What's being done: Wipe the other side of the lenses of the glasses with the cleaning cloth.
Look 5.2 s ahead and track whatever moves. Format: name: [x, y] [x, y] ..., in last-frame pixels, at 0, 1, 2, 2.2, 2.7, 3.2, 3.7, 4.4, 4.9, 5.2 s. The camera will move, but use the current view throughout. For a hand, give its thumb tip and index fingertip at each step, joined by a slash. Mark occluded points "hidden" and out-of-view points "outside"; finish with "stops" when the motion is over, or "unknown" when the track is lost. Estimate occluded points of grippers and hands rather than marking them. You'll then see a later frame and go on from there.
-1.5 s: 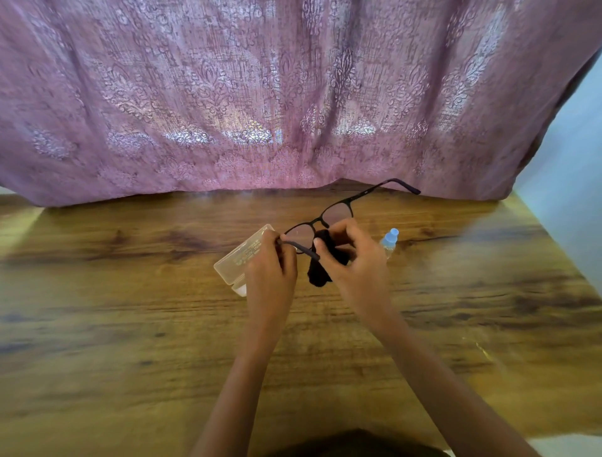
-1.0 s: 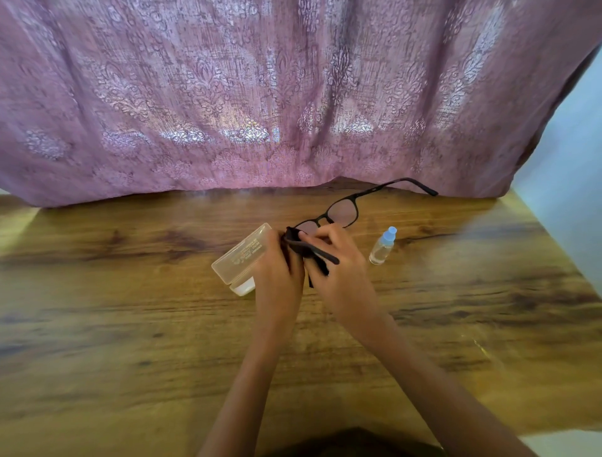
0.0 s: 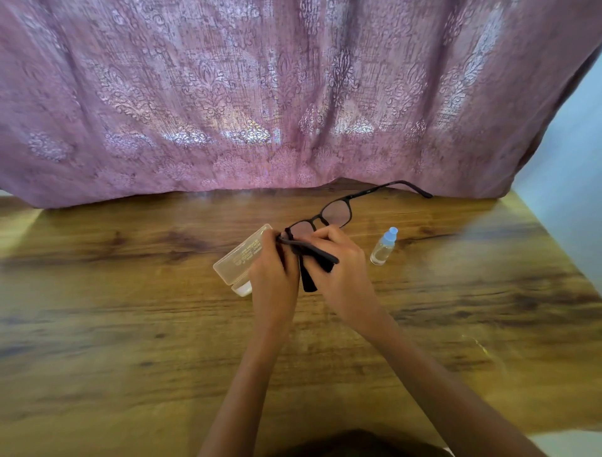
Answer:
black-framed glasses: [317, 218] [314, 218] [313, 215] [313, 216] [311, 219] [302, 219] [301, 224] [300, 238] stops
black cleaning cloth: [311, 262] [301, 240] [305, 265] [301, 260] [296, 238] [309, 260] [345, 225] [343, 234] [337, 232] [317, 244]
left hand: [286, 240]/[291, 246] [285, 241]/[287, 246] [279, 237]/[283, 247] [282, 241]/[281, 247] [281, 241]/[283, 246] [268, 241]/[272, 247] [268, 248]/[275, 255] [286, 219]/[296, 234] [301, 233]/[307, 246] [297, 230]/[307, 241]
right hand: [303, 251]/[296, 234] [315, 248]/[308, 221] [299, 255]/[292, 236] [297, 255]/[288, 231] [307, 248]/[303, 225] [301, 251]/[294, 239] [343, 214]/[340, 215] [336, 222]/[338, 221] [340, 233]/[334, 219] [334, 249]/[322, 232]

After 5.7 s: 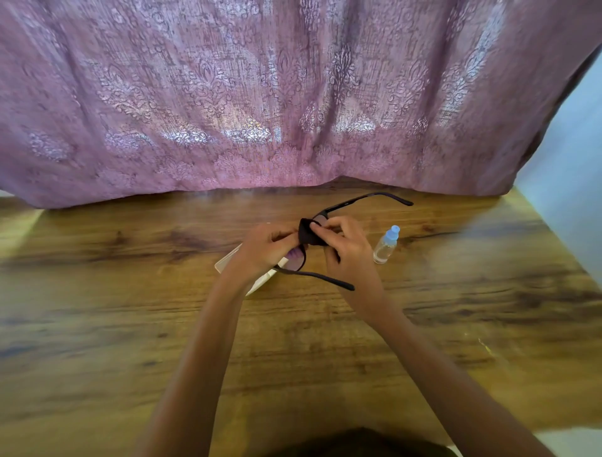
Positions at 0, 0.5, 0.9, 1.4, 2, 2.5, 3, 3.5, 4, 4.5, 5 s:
black-framed glasses: [303, 242] [304, 240] [300, 240] [300, 239] [301, 242] [295, 236] [295, 236] [298, 241] [295, 237] [291, 234] [283, 219]
black cleaning cloth: [312, 233] [316, 233] [317, 243] [319, 246] [309, 239] [318, 234] [316, 234] [305, 239] [314, 233] [321, 240] [312, 243]
left hand: [301, 233]/[306, 247] [302, 231]/[308, 244] [293, 235]/[299, 248] [296, 233]/[304, 246] [296, 233]/[306, 241] [290, 229]/[297, 243] [290, 229]/[298, 245] [296, 231]/[308, 245] [290, 228]/[298, 244] [287, 226]/[295, 242] [275, 214]/[286, 224]
right hand: [333, 241]/[319, 222] [333, 238]/[317, 220] [332, 247]/[316, 232] [326, 244]/[311, 229] [326, 239]/[311, 225] [336, 238]/[322, 222] [333, 242]/[323, 224] [322, 244]/[307, 227] [330, 239]/[319, 223] [315, 242]/[309, 237] [302, 240]/[299, 232]

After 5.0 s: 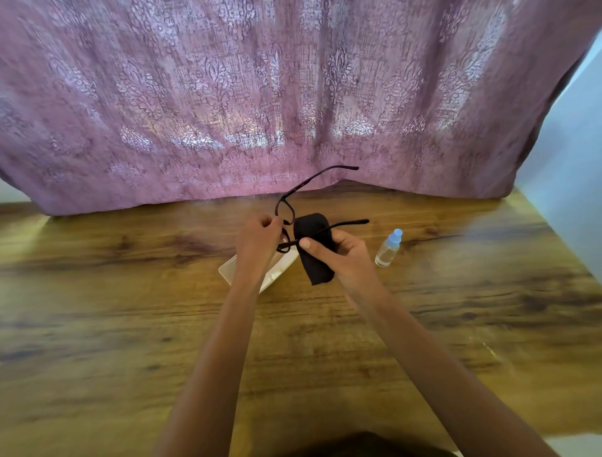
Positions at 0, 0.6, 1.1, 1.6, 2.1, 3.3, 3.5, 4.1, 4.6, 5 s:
black-framed glasses: [286, 223] [305, 227] [297, 234] [295, 242] [293, 242] [291, 219] [280, 226] [296, 217] [319, 210] [321, 195]
black cleaning cloth: [315, 247] [342, 231] [356, 215] [314, 239] [315, 237] [346, 224] [352, 223] [292, 239] [334, 194] [346, 205]
left hand: [278, 218]/[288, 228] [308, 228]/[315, 230] [301, 222]/[302, 231] [301, 226]/[308, 231] [298, 224]/[293, 229] [289, 209]/[288, 215] [282, 202]/[283, 209] [296, 187]/[300, 200] [295, 244]/[302, 241] [294, 213]/[303, 217]
right hand: [305, 244]/[302, 236] [334, 217]/[326, 214] [349, 216]/[356, 209] [322, 226]/[315, 219] [322, 218]/[319, 217] [361, 213]/[356, 204] [365, 215]/[366, 207] [308, 228]/[307, 218] [345, 201]/[344, 201] [349, 210]/[342, 205]

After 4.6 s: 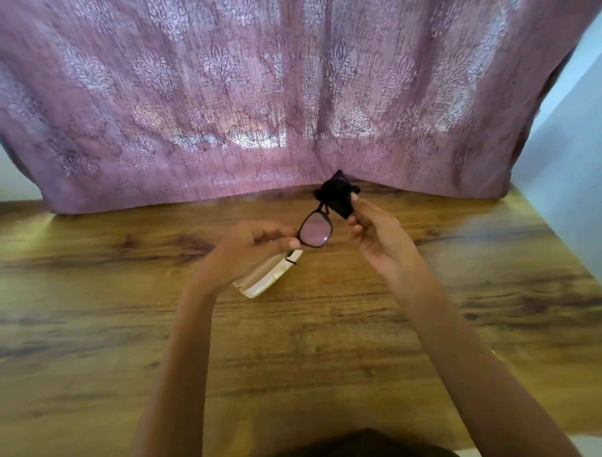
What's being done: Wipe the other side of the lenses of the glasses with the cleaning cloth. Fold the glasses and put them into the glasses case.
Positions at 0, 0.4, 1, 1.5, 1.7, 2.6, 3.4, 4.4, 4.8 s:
black-framed glasses: [323, 209] [325, 194] [305, 211] [301, 211] [300, 208] [282, 187] [296, 168] [329, 211] [333, 233]
black cleaning cloth: [337, 193] [349, 204] [309, 231] [309, 232] [306, 234] [305, 268] [341, 270] stops
left hand: [299, 242]/[305, 239] [298, 211]/[307, 215] [314, 199]/[314, 200] [310, 196]/[312, 199] [304, 187]/[306, 194] [284, 164]/[283, 169] [281, 181]/[285, 178] [282, 227]/[294, 216] [287, 238]/[296, 233]
right hand: [349, 200]/[347, 200] [352, 209]/[345, 204] [314, 213]/[308, 222] [307, 216]/[306, 232] [303, 216]/[304, 233] [304, 249]/[306, 256] [338, 256]/[344, 250] [370, 183]/[352, 199] [356, 207]/[357, 212]

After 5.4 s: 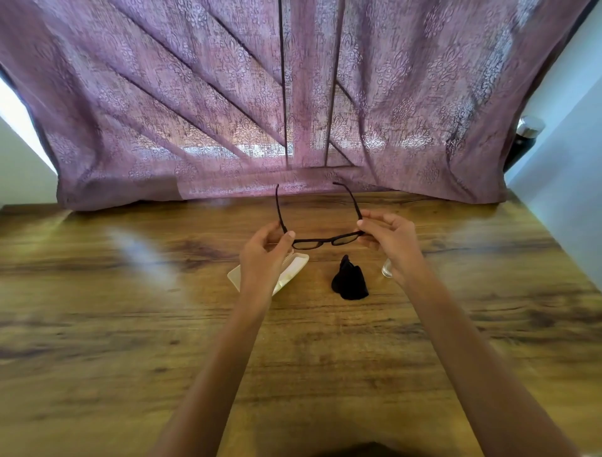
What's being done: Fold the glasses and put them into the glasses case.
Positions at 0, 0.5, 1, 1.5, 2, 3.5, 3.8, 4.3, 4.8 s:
black-framed glasses: [325, 241] [319, 245] [313, 240] [313, 244] [313, 246] [318, 252] [301, 270] [280, 279] [279, 285]
translucent plastic glasses case: [282, 270] [282, 270] [282, 270] [282, 270] [282, 270] [276, 277] [279, 277] [277, 276] [274, 279]
left hand: [289, 231]/[282, 222] [280, 231]/[275, 223] [276, 227]/[278, 224] [283, 242]/[292, 236] [278, 244]/[289, 240] [245, 257]/[245, 251] [248, 257]/[249, 250] [250, 256]/[251, 248] [249, 259]/[251, 252]
right hand: [358, 225]/[361, 214] [350, 237]/[342, 232] [350, 236]/[342, 225] [350, 233]/[345, 224] [344, 236]/[339, 224] [353, 242]/[348, 238] [335, 257]/[332, 254] [311, 264]/[313, 261] [312, 275]/[317, 274]

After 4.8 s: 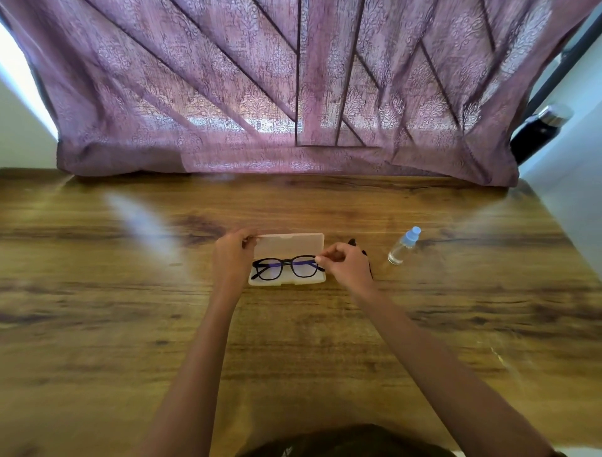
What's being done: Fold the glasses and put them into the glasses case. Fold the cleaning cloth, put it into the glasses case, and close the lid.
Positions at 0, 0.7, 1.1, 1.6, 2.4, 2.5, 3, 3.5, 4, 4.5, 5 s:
black-framed glasses: [287, 265] [289, 268] [308, 259] stops
black cleaning cloth: [361, 253] [361, 253] [361, 253] [357, 266] [373, 236] [366, 236] [360, 229] [356, 232] [343, 232] [344, 225] [342, 232]
left hand: [253, 237]/[255, 231] [255, 237]/[255, 231] [254, 238]/[254, 228] [254, 233]/[248, 224] [337, 226]/[335, 224] [334, 222]/[333, 218] [326, 234]/[323, 221] [314, 233]/[319, 222] [302, 226]/[312, 225] [312, 228]/[315, 222] [310, 227]/[315, 223]
right hand: [317, 257]/[322, 256] [319, 260]/[321, 259] [362, 242]/[361, 239] [357, 263]/[356, 253] [348, 214]/[349, 211] [342, 218]/[341, 212] [343, 227]/[335, 224] [339, 234]/[333, 221] [340, 234]/[332, 233] [341, 232]/[330, 234] [327, 234]/[326, 227]

